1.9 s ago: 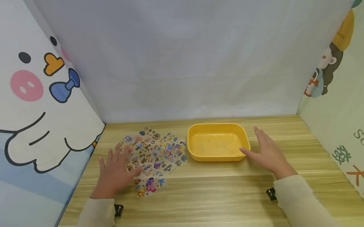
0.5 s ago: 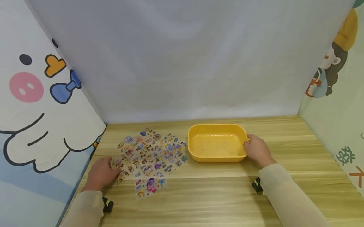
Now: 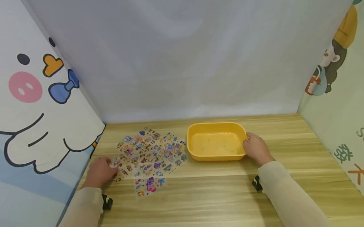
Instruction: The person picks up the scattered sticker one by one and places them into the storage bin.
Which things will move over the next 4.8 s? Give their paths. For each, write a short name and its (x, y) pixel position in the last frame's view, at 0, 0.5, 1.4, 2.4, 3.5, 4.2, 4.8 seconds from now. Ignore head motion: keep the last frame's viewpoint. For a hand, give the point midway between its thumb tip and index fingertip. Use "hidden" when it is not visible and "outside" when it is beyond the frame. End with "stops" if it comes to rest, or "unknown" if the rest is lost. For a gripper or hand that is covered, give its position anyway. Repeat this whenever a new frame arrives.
clear sticker sheet with brown cartoons: (128, 163) (126, 162) (129, 162) (133, 157) (157, 153) (183, 145) (201, 140)
left hand: (116, 162) (112, 162) (113, 164) (115, 158) (144, 152) (170, 147) (186, 141)

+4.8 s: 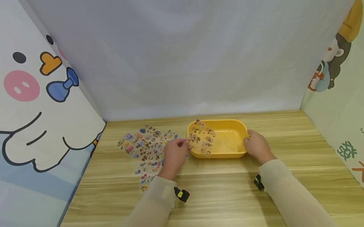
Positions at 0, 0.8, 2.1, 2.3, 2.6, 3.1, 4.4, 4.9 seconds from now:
clear sticker sheet with brown cartoons: (201, 137) (212, 133) (215, 142) stops
left hand: (187, 139) (198, 133) (195, 138) (193, 139) (186, 138) (166, 135) (146, 158) (146, 161)

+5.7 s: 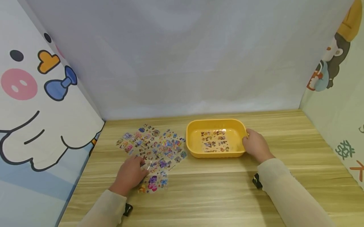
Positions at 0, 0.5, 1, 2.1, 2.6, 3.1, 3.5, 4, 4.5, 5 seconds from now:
clear sticker sheet with purple and pink cartoons: (153, 176) (153, 174) (154, 173) (157, 168) (167, 154) (180, 142) (189, 137) (199, 135) (209, 133) (216, 138)
left hand: (146, 165) (146, 166) (146, 163) (147, 156) (157, 144) (168, 132) (177, 128) (188, 127) (197, 124) (204, 129)

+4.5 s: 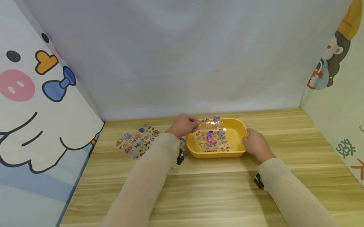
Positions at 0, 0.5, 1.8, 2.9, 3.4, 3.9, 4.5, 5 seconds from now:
clear sticker sheet with purple and pink cartoons: (210, 133) (216, 138) (215, 141) stops
left hand: (197, 124) (204, 129) (193, 125) (155, 132) (137, 136) (136, 147) (140, 151) (140, 153)

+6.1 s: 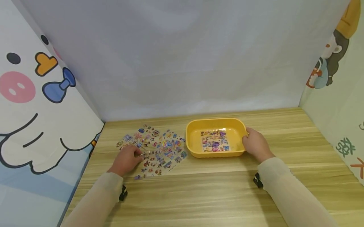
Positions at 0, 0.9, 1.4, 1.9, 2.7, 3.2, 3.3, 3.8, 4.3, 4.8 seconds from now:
clear sticker sheet with small brown and blue figures: (150, 163) (147, 168) (147, 168) (146, 166) (151, 161) (156, 157) (156, 156) (156, 156) (164, 149) (178, 143)
left hand: (143, 155) (142, 155) (142, 157) (142, 157) (142, 157) (144, 156) (144, 156) (145, 155) (154, 150) (168, 146)

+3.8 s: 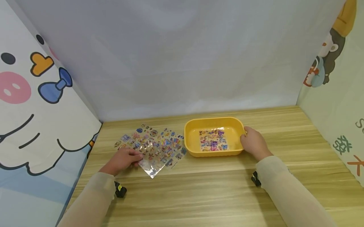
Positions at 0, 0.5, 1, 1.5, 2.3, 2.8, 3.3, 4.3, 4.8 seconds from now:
clear sticker sheet with small brown and blue figures: (155, 156) (162, 149) (177, 143) (194, 132) (212, 127) (211, 130) (209, 135) (210, 140) (210, 140)
left hand: (143, 155) (152, 150) (166, 146) (183, 138) (201, 131) (201, 132) (198, 141) (179, 136) (150, 135)

